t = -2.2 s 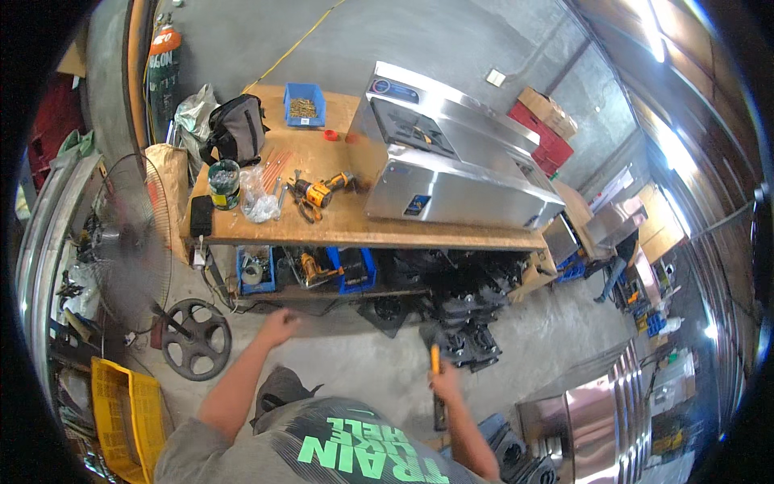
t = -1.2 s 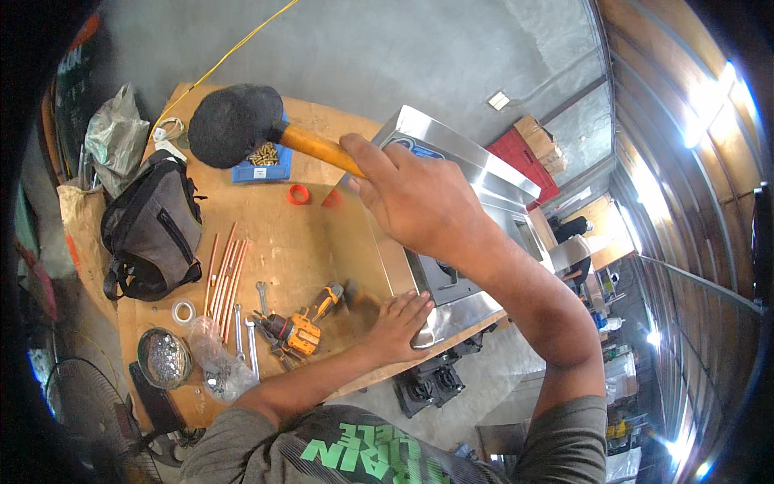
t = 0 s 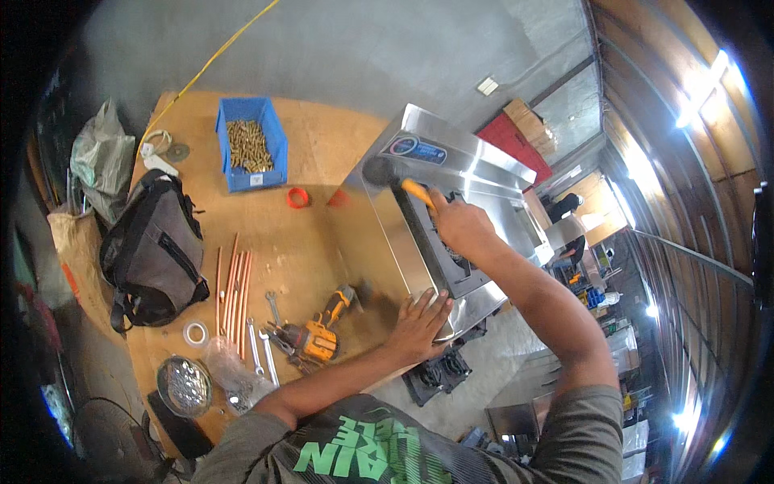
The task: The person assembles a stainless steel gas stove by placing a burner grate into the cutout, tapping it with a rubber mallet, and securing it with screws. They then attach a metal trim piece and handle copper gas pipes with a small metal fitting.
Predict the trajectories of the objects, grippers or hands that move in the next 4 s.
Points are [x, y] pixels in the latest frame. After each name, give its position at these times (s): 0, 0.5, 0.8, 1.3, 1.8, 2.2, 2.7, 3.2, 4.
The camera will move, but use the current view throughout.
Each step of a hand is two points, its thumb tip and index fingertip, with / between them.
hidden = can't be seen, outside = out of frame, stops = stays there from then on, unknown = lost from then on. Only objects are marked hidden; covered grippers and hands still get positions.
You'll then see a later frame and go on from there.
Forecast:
rubber mallet with orange handle: [414, 190] [423, 203] [376, 170] [466, 354] [388, 320] [422, 315] [390, 321] [375, 358] [455, 325]
left hand: [444, 345]/[450, 303] [443, 345]/[451, 302] [447, 343]/[452, 302] [402, 230]/[398, 208] [402, 209]/[388, 196] [405, 211]/[389, 196] [406, 210]/[390, 196] [403, 209]/[389, 195] [405, 229]/[392, 207]
right hand: [420, 209]/[422, 179] [419, 220]/[422, 186] [427, 240]/[429, 189] [472, 373]/[484, 347] [436, 369]/[439, 334] [440, 358]/[449, 333] [431, 363]/[443, 340] [430, 370]/[430, 356] [454, 353]/[461, 347]

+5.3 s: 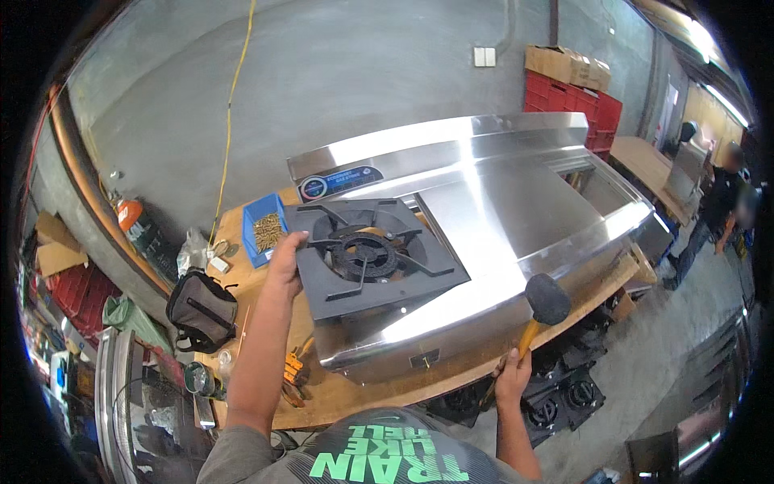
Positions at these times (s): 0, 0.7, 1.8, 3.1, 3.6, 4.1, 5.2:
rubber mallet with orange handle: [530, 333] [535, 316] [583, 348] [535, 333] [378, 254] [429, 235] [385, 269]
black square burner grate: [369, 254] [365, 245] [208, 252] [289, 278] stops
left hand: [302, 230]/[313, 230] [328, 224]/[327, 210] [203, 226]/[202, 209] [305, 274]/[296, 265] [337, 285]/[349, 270] [334, 283]/[336, 279] [333, 286]/[338, 278]
right hand: [515, 349]/[510, 347] [519, 334]/[520, 325] [564, 356]/[565, 355] [517, 356]/[525, 340] [401, 278]/[402, 252] [437, 258]/[450, 242] [409, 281]/[429, 272]

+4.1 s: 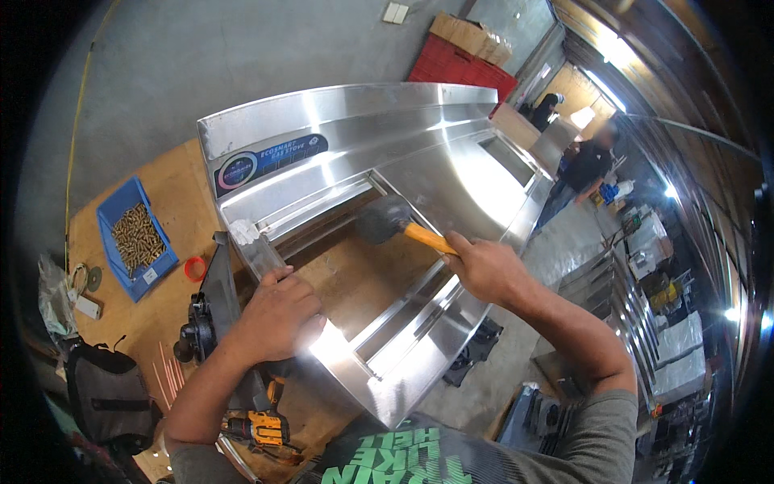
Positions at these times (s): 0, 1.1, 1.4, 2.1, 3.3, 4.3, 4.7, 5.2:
rubber mallet with orange handle: [423, 236] [378, 278] [422, 250] [390, 330] [517, 333] [433, 345] [465, 342] [445, 344]
black square burner grate: [214, 312] [214, 312] [214, 312] [214, 312] [214, 312] [212, 332] [206, 324] [146, 329]
left hand: [317, 324]/[313, 316] [321, 329]/[322, 315] [318, 324]/[320, 312] [304, 317]/[306, 302] [261, 323]/[248, 309] [282, 357]/[250, 321] [263, 342]/[233, 309] [108, 305]/[113, 289]
right hand: [447, 263]/[450, 243] [428, 297]/[444, 282] [444, 281]/[462, 273] [423, 342]/[434, 317] [502, 346]/[503, 350] [418, 348]/[427, 340] [457, 357]/[463, 348] [497, 336]/[498, 331]

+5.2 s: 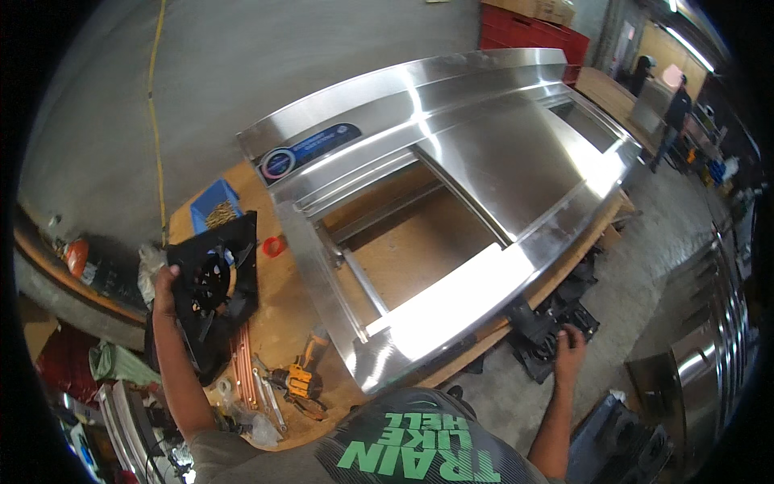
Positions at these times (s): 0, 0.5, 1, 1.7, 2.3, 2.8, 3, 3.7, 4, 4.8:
black square burner grate: [213, 288] [149, 333] [99, 272] [397, 199] [371, 221] [371, 213] [374, 213] [380, 227] [386, 232] [387, 231]
right hand: [560, 332]/[563, 326] [310, 342]/[294, 310] [340, 132]/[350, 88] [429, 112]/[418, 94] [374, 180]/[363, 170] [381, 173]/[372, 160] [384, 174]/[372, 162] [385, 188]/[375, 178] [389, 191]/[381, 182] [485, 201]/[464, 185]

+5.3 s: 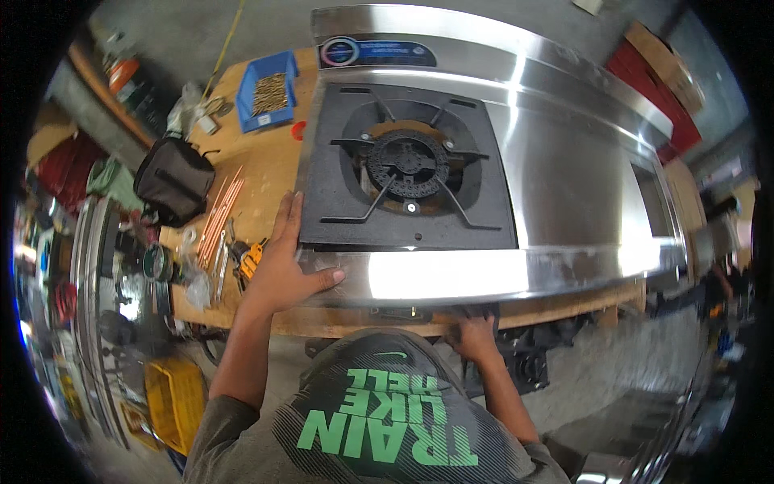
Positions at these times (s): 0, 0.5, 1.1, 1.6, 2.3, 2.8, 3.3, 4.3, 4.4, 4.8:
rubber mallet with orange handle: [441, 315] [435, 337] [419, 403] [529, 325] [280, 71] [236, 59] [281, 26] [282, 255] [228, 254] [314, 306]
left hand: [339, 278]/[297, 192] [344, 309]/[322, 213] [333, 305]/[339, 216] [353, 319]/[348, 234] [348, 317]/[347, 250] [345, 317]/[349, 251] [351, 316]/[360, 260] [332, 150]/[338, 138] [332, 140]/[340, 131] [316, 129]/[325, 120]
right hand: [445, 336]/[453, 310] [432, 348]/[438, 335] [432, 423]/[435, 399] [469, 440]/[502, 371] [303, 94]/[287, 55] [254, 88]/[237, 53] [289, 65]/[291, 26] [291, 349]/[279, 282] [257, 353]/[235, 290] [307, 378]/[319, 328]

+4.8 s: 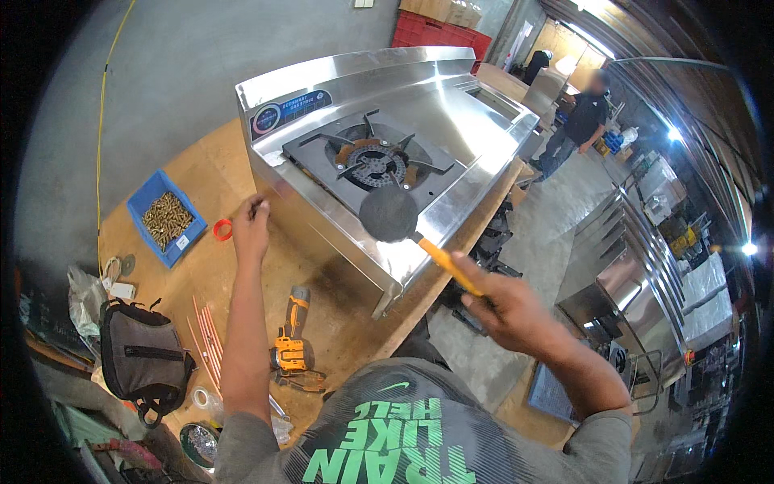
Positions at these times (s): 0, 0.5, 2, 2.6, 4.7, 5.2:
rubber mallet with orange handle: [435, 254] [407, 0] [487, 177] [492, 253] hidden hidden
left hand: [262, 202]/[261, 193] [263, 210]/[263, 202] [260, 296]/[257, 287] [460, 289]/[440, 261] unknown
right hand: [471, 302]/[456, 253] [396, 44]/[415, 7] [500, 183]/[503, 171] [477, 295]/[488, 269] [399, 318]/[399, 321] [395, 328]/[395, 329]

